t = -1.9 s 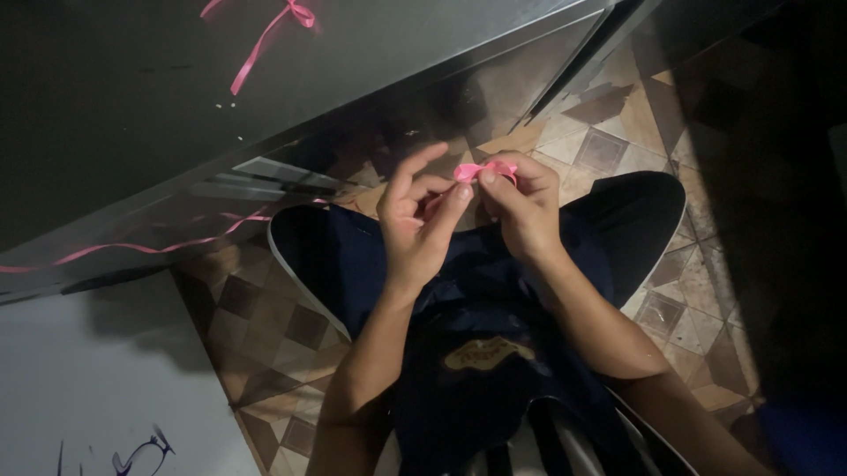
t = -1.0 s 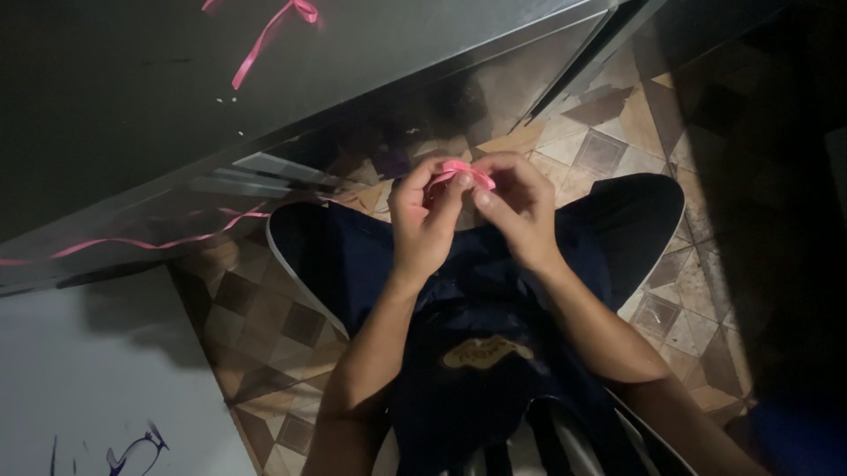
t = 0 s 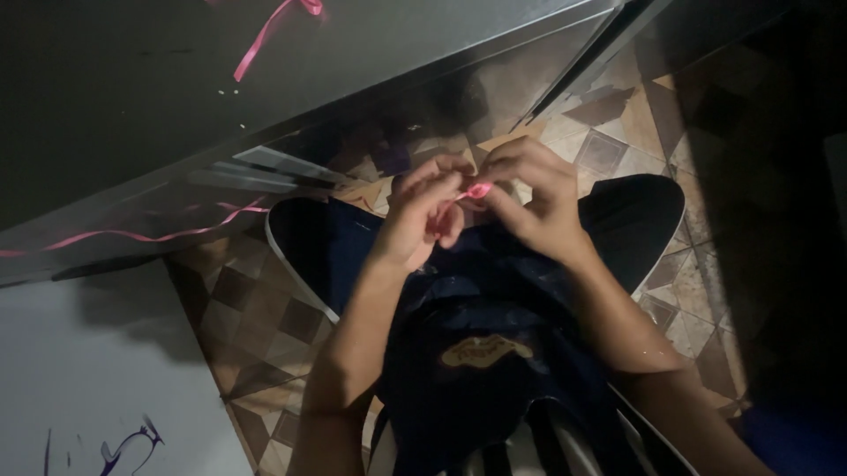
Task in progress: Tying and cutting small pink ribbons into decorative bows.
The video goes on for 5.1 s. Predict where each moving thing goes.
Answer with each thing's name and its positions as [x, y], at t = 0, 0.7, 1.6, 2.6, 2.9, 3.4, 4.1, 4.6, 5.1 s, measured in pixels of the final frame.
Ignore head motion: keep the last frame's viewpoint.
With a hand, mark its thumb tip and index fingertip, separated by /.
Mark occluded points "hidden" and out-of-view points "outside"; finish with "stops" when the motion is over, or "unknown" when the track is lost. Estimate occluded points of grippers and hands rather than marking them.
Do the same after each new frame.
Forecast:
pink ribbon bow: [476, 190] [497, 154] outside outside outside outside [391, 6] [337, 32] [337, 32]
long pink ribbon: [156, 239] [159, 236] [155, 232] [70, 240] [60, 248] [23, 283] [18, 296] [173, 271] [239, 202]
blue-handled scissors: hidden hidden hidden [531, 92] [436, 116] [400, 86] [394, 84] outside outside
left hand: [457, 177]/[472, 179] [471, 181]/[479, 190] [414, 106]/[418, 113] [365, 29]/[375, 35] [363, 29]/[376, 42] [347, 28]/[356, 47] [340, 39]/[351, 58] [530, 240]/[527, 218] [571, 335]/[587, 311]
right hand: [477, 191]/[474, 179] [504, 146]/[510, 136] outside [530, 126]/[518, 70] [456, 159]/[440, 103] [426, 121]/[409, 85] [418, 101]/[409, 78] outside [501, 197]/[495, 211]

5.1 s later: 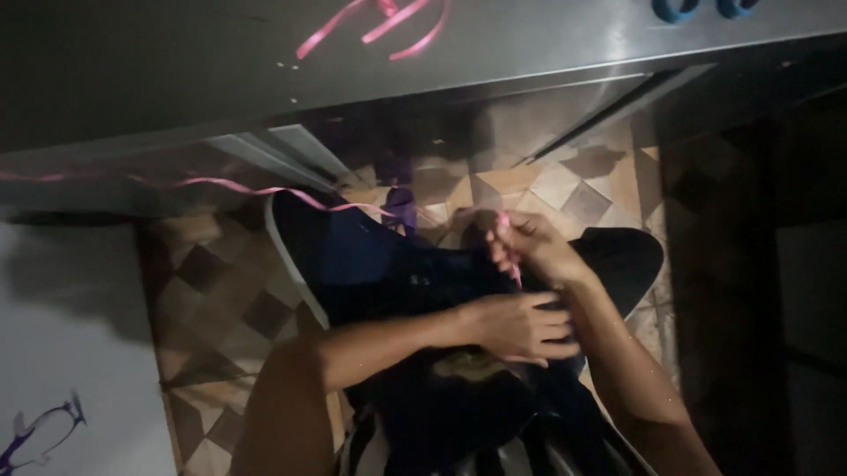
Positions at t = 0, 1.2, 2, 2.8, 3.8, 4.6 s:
long pink ribbon: [238, 188] [167, 184] [337, 183] [272, 239] [292, 230] [289, 238]
left hand: [549, 369]/[567, 345] [47, 95]/[36, 104] [132, 131]/[143, 123] [511, 226]/[510, 230] [492, 246]/[483, 258] [469, 238]/[477, 254]
right hand: [500, 227]/[491, 240] [200, 206]/[176, 168] [729, 263]/[714, 272] [547, 219]/[543, 239] [539, 248]/[527, 241] [621, 213]/[602, 221]

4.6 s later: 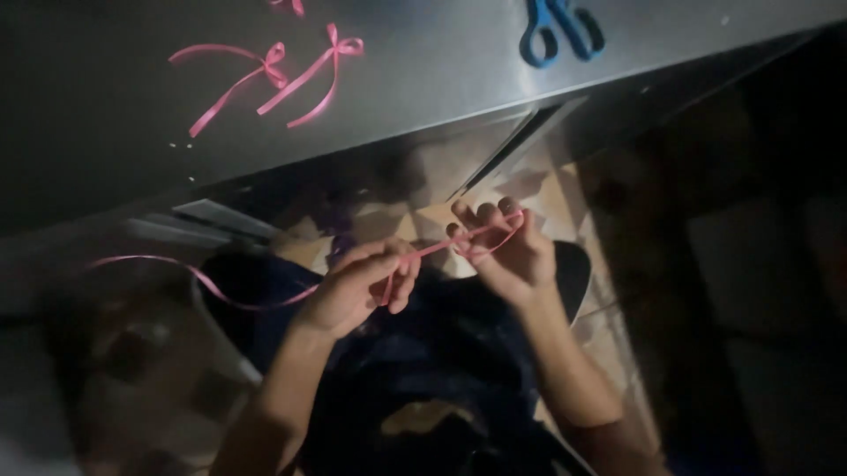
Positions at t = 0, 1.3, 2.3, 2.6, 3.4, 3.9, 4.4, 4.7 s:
pink ribbon bow: hidden hidden hidden hidden [401, 253] [412, 245] [416, 236] [415, 234]
long pink ribbon: [199, 274] [171, 260] [126, 271] [176, 243] [154, 256] [162, 253] [154, 247] [129, 237]
left hand: [392, 255]/[401, 270] [410, 267]/[419, 259] [405, 261]/[407, 242] [388, 255]/[390, 244] [390, 242]/[396, 218] [408, 248]/[410, 242] [407, 237]/[410, 231] [409, 238]/[410, 232]
right hand: [524, 219]/[510, 228] [427, 266]/[421, 261] [411, 270]/[411, 261] [408, 266]/[409, 259] [412, 310]/[411, 300] [443, 279]/[439, 260] [436, 246]/[427, 236] [426, 242]/[422, 235]

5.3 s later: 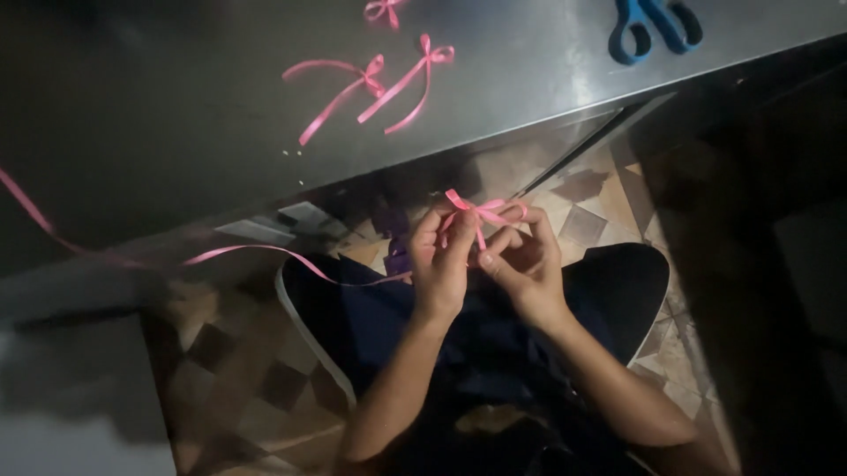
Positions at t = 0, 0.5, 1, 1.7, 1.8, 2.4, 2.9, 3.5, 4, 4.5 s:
pink ribbon bow: [476, 210] [493, 212] [493, 221] [526, 208] [537, 202] [528, 214] [517, 215] [518, 213] [531, 213] [537, 213]
long pink ribbon: [212, 253] [212, 245] [208, 253] [287, 234] [297, 234] [289, 237] [252, 248] [245, 247] [255, 245] [262, 252]
left hand: [468, 212]/[473, 210] [480, 224]/[480, 220] [482, 223]/[486, 221] [507, 240]/[505, 236] [512, 245]/[510, 239] [532, 224]/[528, 208] [515, 219]/[521, 217] [515, 221]/[520, 223] [521, 228]/[524, 222] [522, 235]/[525, 223]
right hand: [481, 257]/[500, 217] [500, 230]/[498, 213] [502, 223]/[499, 214] [526, 212]/[521, 204] [538, 208]/[533, 203] [533, 221]/[528, 212] [522, 239]/[536, 194] [520, 244]/[535, 195] [533, 222]/[534, 215] [538, 220]/[532, 213]

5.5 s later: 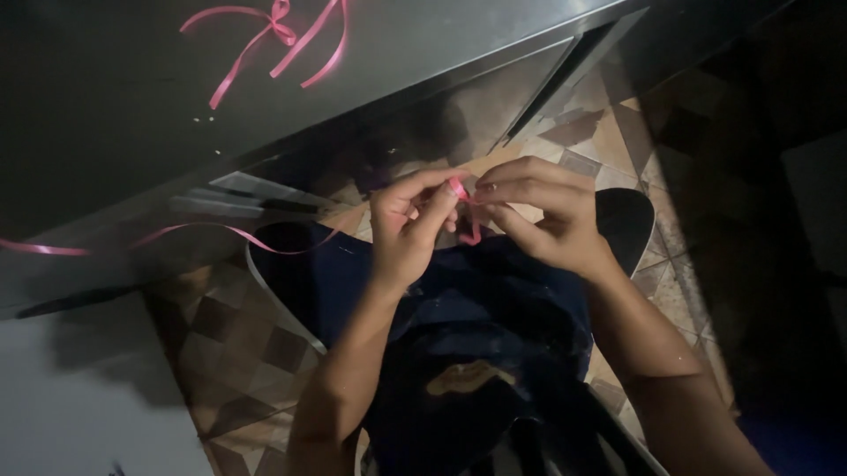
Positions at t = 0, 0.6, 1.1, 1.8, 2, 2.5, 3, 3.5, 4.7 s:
pink ribbon bow: [463, 196] [473, 205] [477, 175] [513, 91] [513, 68] [455, 54] [429, 34] [469, 41] hidden
long pink ribbon: [185, 225] [190, 219] [181, 223] [158, 240] [151, 241] [127, 283] [111, 288] [82, 291] outside
blue-handled scissors: outside outside outside outside outside outside outside [465, 201] [422, 198]
left hand: [455, 186]/[466, 173] [466, 198]/[465, 167] [459, 185]/[472, 197] [422, 185]/[431, 196] [413, 171]/[420, 186] [402, 148]/[404, 157] [384, 132]/[392, 150] [402, 141]/[410, 153] [368, 146]/[374, 169]
right hand: [490, 207]/[479, 196] [486, 209]/[470, 182] [478, 176]/[475, 163] [522, 69]/[524, 59] [524, 46]/[524, 37] [606, 23]/outside [695, 42]/outside [488, 238]/[469, 186] [461, 238]/[432, 184]

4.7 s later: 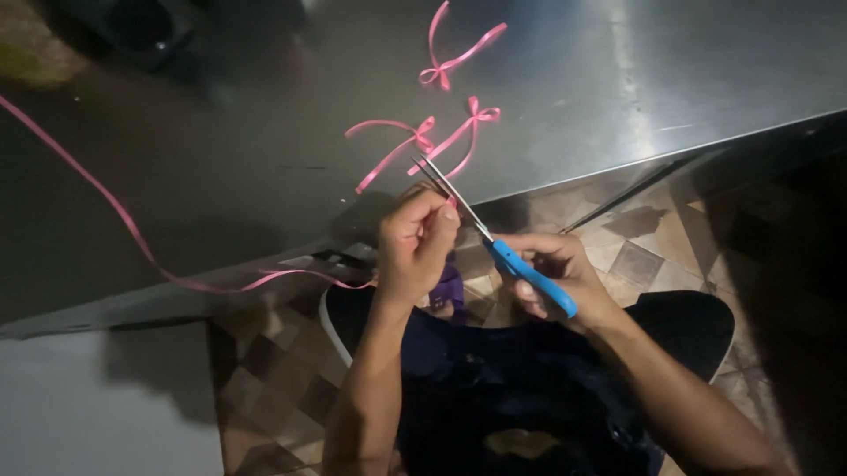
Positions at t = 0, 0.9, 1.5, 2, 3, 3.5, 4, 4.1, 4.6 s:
pink ribbon bow: hidden [346, 81] [280, 115] hidden hidden hidden hidden hidden hidden
long pink ribbon: [165, 274] [102, 221] [326, 272] [336, 278] [321, 265] [334, 264] [299, 240] [297, 234] [299, 240]
blue-handled scissors: [498, 250] [669, 31] [609, 124] [609, 124] [609, 124] [609, 124] [609, 124] [609, 124] hidden
left hand: [450, 208]/[451, 226] [359, 104]/[365, 110] [556, 384]/[575, 324] [513, 275]/[518, 269] [515, 263]/[513, 264] [478, 302]/[480, 309] [468, 286]/[478, 292] [477, 287]/[486, 284] [494, 306]/[491, 295]
right hand: [519, 290]/[494, 244] [661, 72]/[675, 48] [513, 292]/[507, 280] [530, 293]/[529, 292] [545, 269]/[547, 274] [642, 246]/[619, 261] [526, 278]/[515, 273] [520, 284]/[520, 279] [504, 306]/[500, 298]

